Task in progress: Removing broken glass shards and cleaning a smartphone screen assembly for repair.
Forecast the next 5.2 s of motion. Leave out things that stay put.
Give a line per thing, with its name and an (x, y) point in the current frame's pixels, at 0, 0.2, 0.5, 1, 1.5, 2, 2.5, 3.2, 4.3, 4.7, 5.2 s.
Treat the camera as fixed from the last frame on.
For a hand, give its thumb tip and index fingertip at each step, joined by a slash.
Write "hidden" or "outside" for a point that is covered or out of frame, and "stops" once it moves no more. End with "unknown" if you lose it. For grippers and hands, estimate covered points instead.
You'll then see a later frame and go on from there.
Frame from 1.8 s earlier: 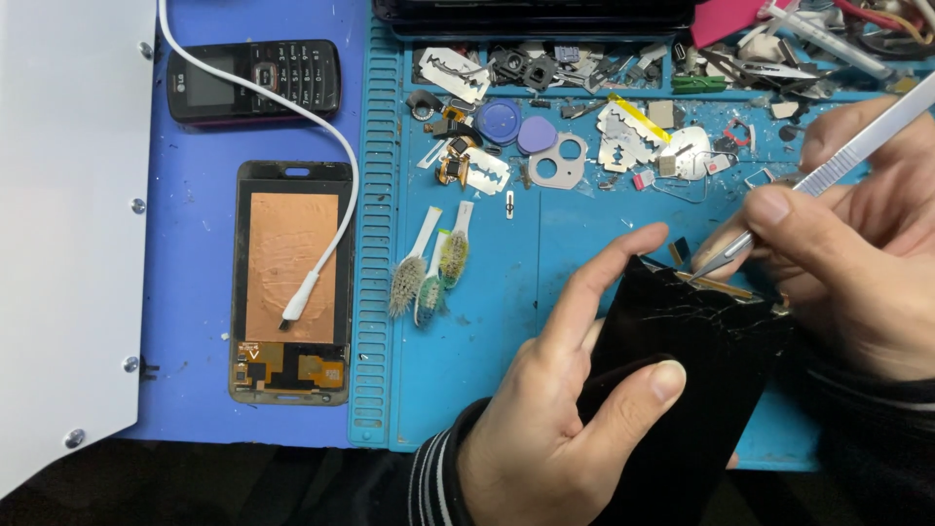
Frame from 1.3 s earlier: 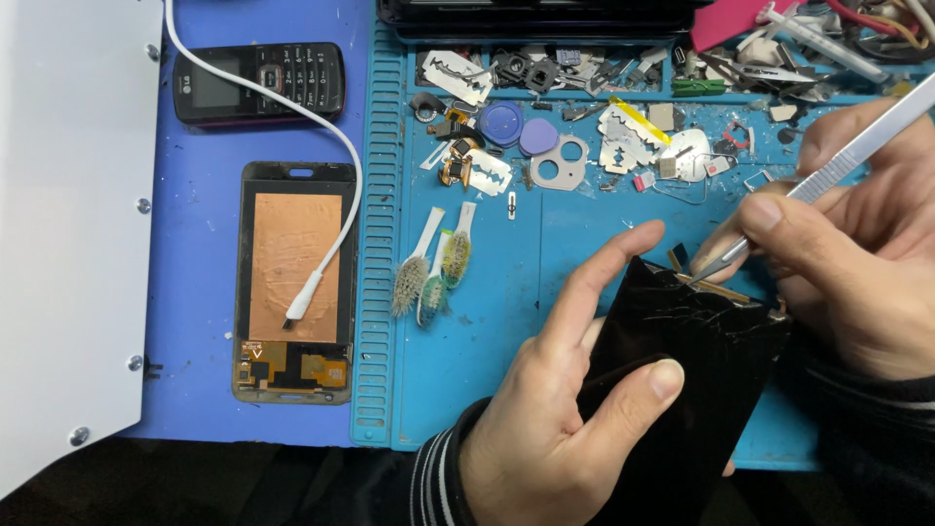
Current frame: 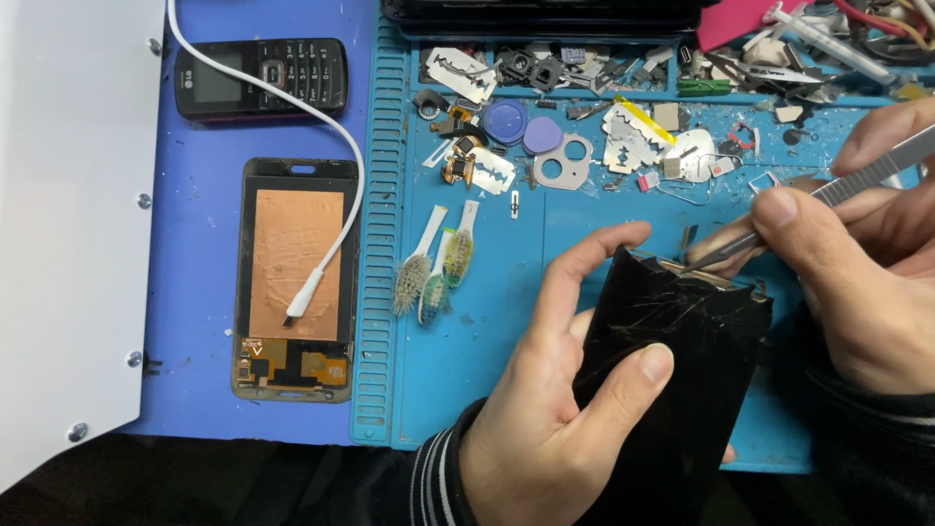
metal scalpel: (830, 194) (831, 199) (834, 198) (819, 188) (809, 184) (805, 182) (806, 186) stops
left hand: (664, 368)/(653, 227) (663, 369)/(649, 228) (657, 371)/(652, 230) (658, 380)/(658, 233) (655, 376)/(652, 231) (652, 380)/(654, 227) (653, 381)/(652, 227) (658, 383)/(653, 228) (659, 390)/(652, 228) stops
right hand: (789, 204)/(854, 140) (789, 203)/(847, 144) (784, 208)/(849, 157) (773, 207)/(812, 158) (753, 209)/(794, 168) (748, 214)/(787, 168) (747, 217)/(790, 171) (747, 217)/(786, 174) (744, 217)/(777, 179) (742, 219)/(774, 183) (745, 217)/(779, 190)

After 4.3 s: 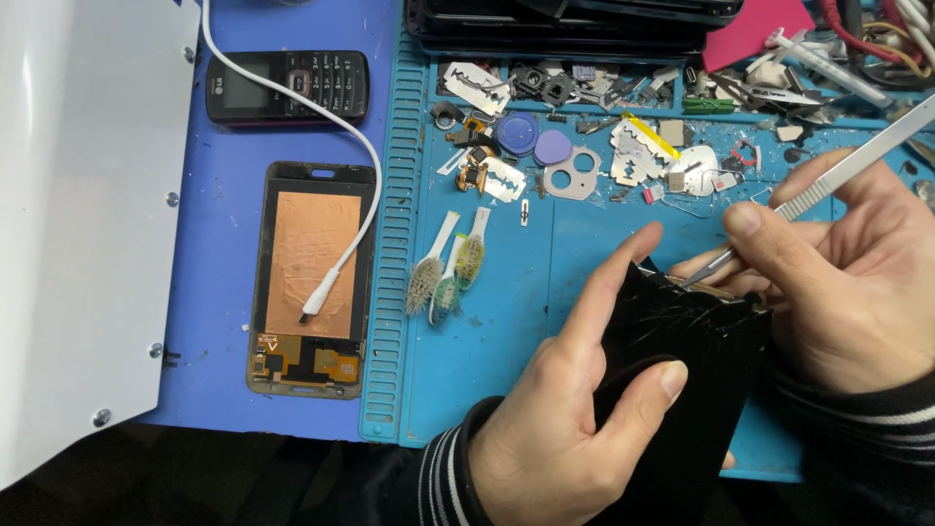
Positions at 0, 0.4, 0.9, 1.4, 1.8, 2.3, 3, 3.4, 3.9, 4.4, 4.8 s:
cracked black smartphone screen: (678, 402) (678, 402) (679, 402) (680, 397) (677, 395) (678, 399) (682, 405) (685, 408) (705, 415) (674, 399) (679, 402)
metal scalpel: (809, 196) (809, 197) (815, 199) (835, 198) (830, 202) (838, 200) (819, 204) (822, 208) (843, 196) (843, 204) (844, 208)
left hand: (666, 386)/(662, 230) (667, 387)/(663, 229) (669, 385)/(660, 229) (670, 381)/(658, 227) (665, 379)/(653, 222) (669, 382)/(663, 225) (672, 388)/(648, 219) (678, 395)/(641, 219) (682, 399)/(653, 226) (674, 381)/(640, 210) (677, 387)/(647, 208)
right hand: (749, 224)/(782, 188) (748, 226)/(779, 192) (750, 224)/(784, 198) (794, 200)/(823, 182) (782, 213)/(832, 179) (785, 209)/(836, 176) (758, 224)/(805, 195) (762, 223)/(801, 199) (795, 195)/(822, 182) (788, 205)/(829, 185) (783, 211)/(826, 185)

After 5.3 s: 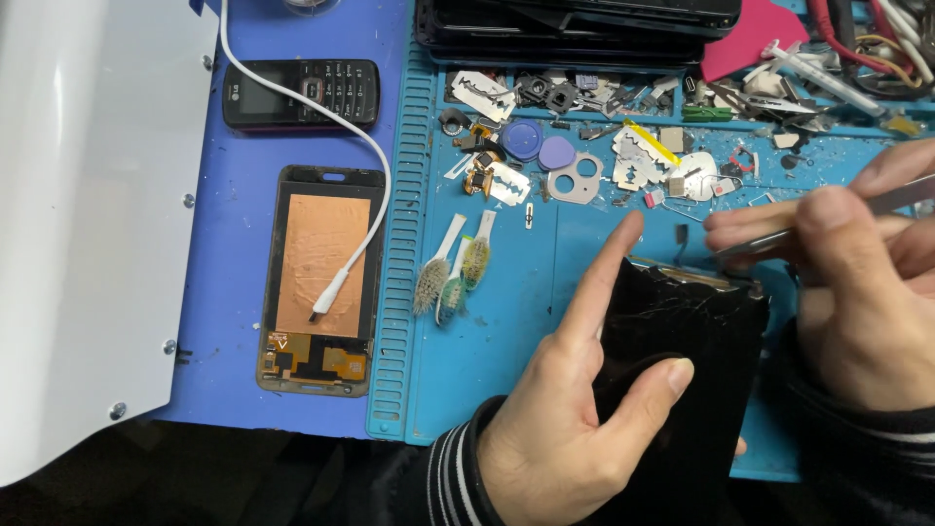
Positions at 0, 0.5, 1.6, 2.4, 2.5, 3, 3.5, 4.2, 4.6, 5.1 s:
cracked black smartphone screen: (676, 400) (688, 408) (705, 447) (707, 453) (706, 453) (705, 452) (706, 454) (706, 461) (705, 465) (699, 453)
metal scalpel: (862, 207) hidden (714, 293) (711, 309) (715, 303) (720, 308) (705, 350) (708, 300) (699, 295) (693, 300)
left hand: (674, 384)/(643, 218) (685, 383)/(623, 216) (703, 429)/(656, 254) (705, 429)/(668, 252) (705, 428)/(666, 250) (701, 422)/(659, 250) (704, 430)/(660, 257) (705, 436)/(658, 257) (706, 440)/(658, 264) (706, 422)/(657, 251)
right hand: (843, 201)/(866, 169) (803, 294)/(752, 248) (700, 331)/(696, 300) (721, 340)/(706, 303) (704, 333)/(700, 304) (712, 341)/(712, 279) (740, 334)/(740, 303) (713, 332)/(720, 298) (699, 326)/(708, 312) (705, 332)/(710, 305)

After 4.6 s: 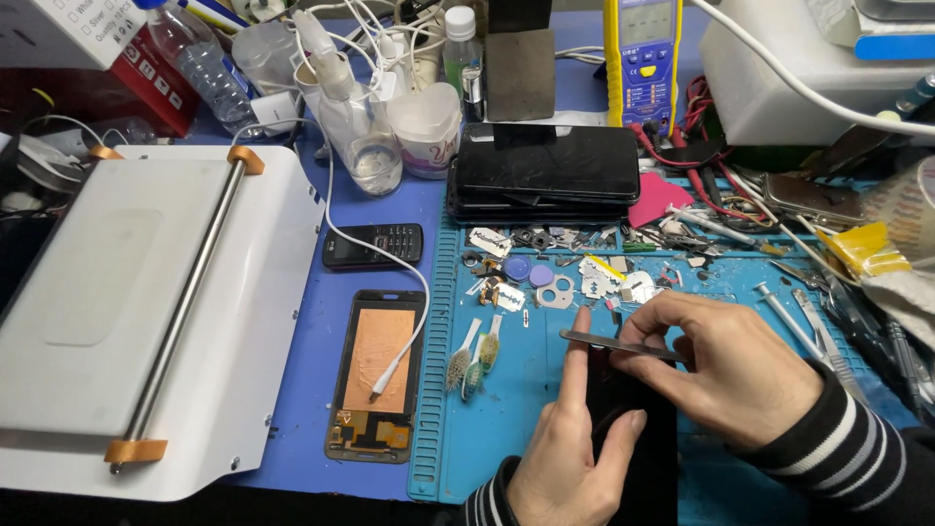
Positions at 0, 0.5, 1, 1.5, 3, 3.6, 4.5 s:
cracked black smartphone screen: (633, 441) (623, 429) (617, 422) (618, 425) (581, 391) (612, 428) (584, 385)
metal scalpel: (628, 346) (618, 344) (669, 329) (631, 352) (708, 357) (804, 327) (694, 320)
left hand: (630, 424)/(580, 313) (625, 409)/(575, 304) (619, 401)/(572, 302) (619, 404)/(570, 304) (580, 372)/(515, 294) (613, 403)/(573, 310) (582, 371)/(550, 294)
right hand: (632, 367)/(637, 358) (631, 366)/(629, 346) (658, 345)/(659, 323) (635, 374)/(618, 340) (700, 363)/(721, 349) (819, 288)/(784, 281) (694, 299)/(674, 313)

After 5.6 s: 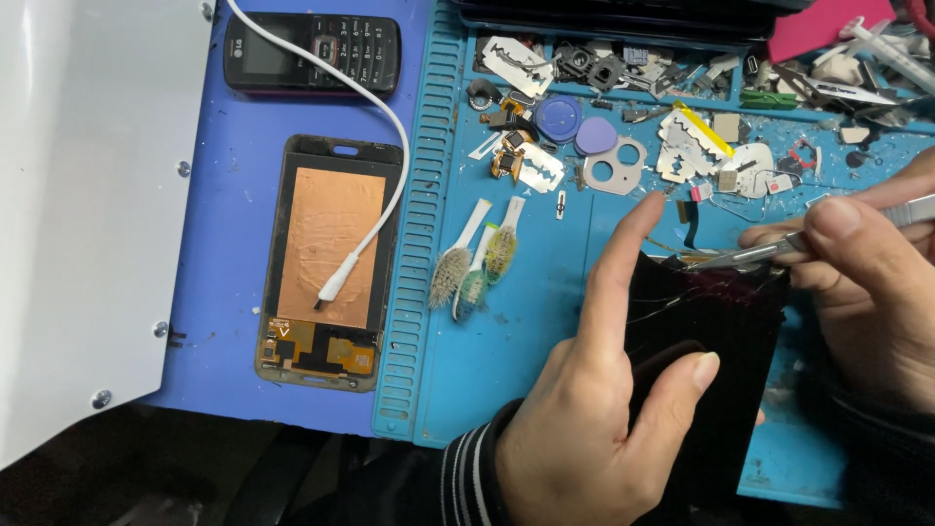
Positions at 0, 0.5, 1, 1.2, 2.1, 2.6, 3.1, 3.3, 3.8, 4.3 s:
cracked black smartphone screen: (691, 403) (706, 419) (701, 420) (698, 416) (705, 424) (682, 413) (645, 379) (664, 398) (687, 444) (688, 445)
metal scalpel: (833, 237) (832, 231) (830, 226) (828, 230) (857, 214) outside outside (931, 427) outside outside
left hand: (694, 370)/(645, 203) (702, 387)/(660, 205) (703, 390)/(666, 207) (704, 388)/(666, 207) (710, 396)/(676, 212) (690, 373)/(623, 203) (640, 346)/(548, 187) (658, 360)/(557, 187) (676, 404)/(566, 213) (681, 404)/(564, 209)
right hand: (836, 210)/(792, 235) (830, 214)/(851, 174) (829, 216)/(838, 182) (829, 217)/(784, 225) (887, 193)/(868, 168) outside (831, 341)/(887, 340) (803, 358)/(801, 331) (762, 414)/(758, 361) (850, 399)/(842, 371)

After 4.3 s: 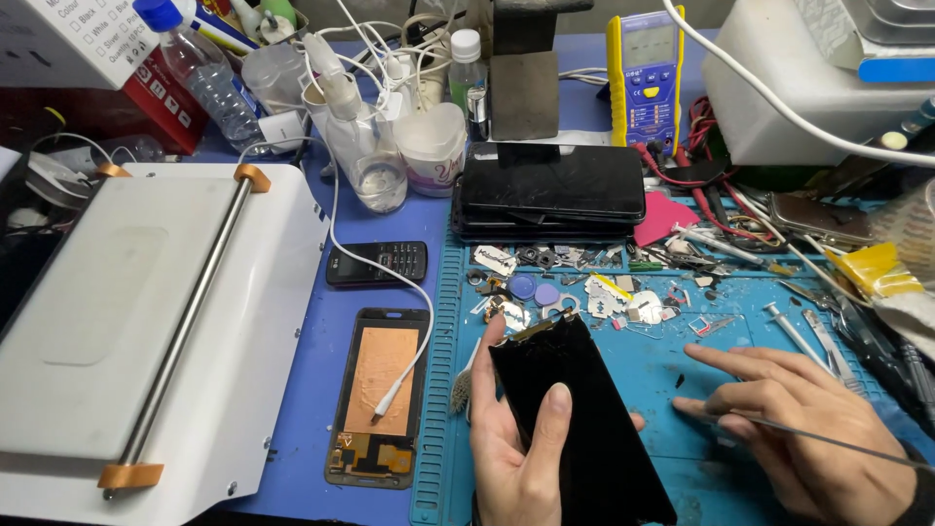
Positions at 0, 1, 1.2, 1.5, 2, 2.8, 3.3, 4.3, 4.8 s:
cracked black smartphone screen: (581, 428) (597, 430) (606, 435) (607, 436) (611, 437) (600, 427) (599, 429) (608, 434) (613, 426)
metal scalpel: (811, 435) (850, 387) (832, 365) (804, 275) (744, 284) (700, 309) (694, 323) (698, 305) (687, 317)
left hand: (565, 396)/(498, 314) (589, 398)/(529, 310) (602, 405)/(548, 309) (602, 405)/(548, 311) (608, 413)/(558, 312) (593, 414)/(567, 321) (592, 416)/(564, 323) (603, 418)/(576, 322) (603, 413)/(576, 326)
right hand: (726, 431)/(715, 413) (838, 386)/(759, 325) (818, 343)/(750, 345) (754, 285)/(722, 289) (721, 293)/(712, 285) (732, 290)/(710, 297) (691, 310)/(687, 297) (686, 320)/(680, 309) (671, 328)/(662, 321)

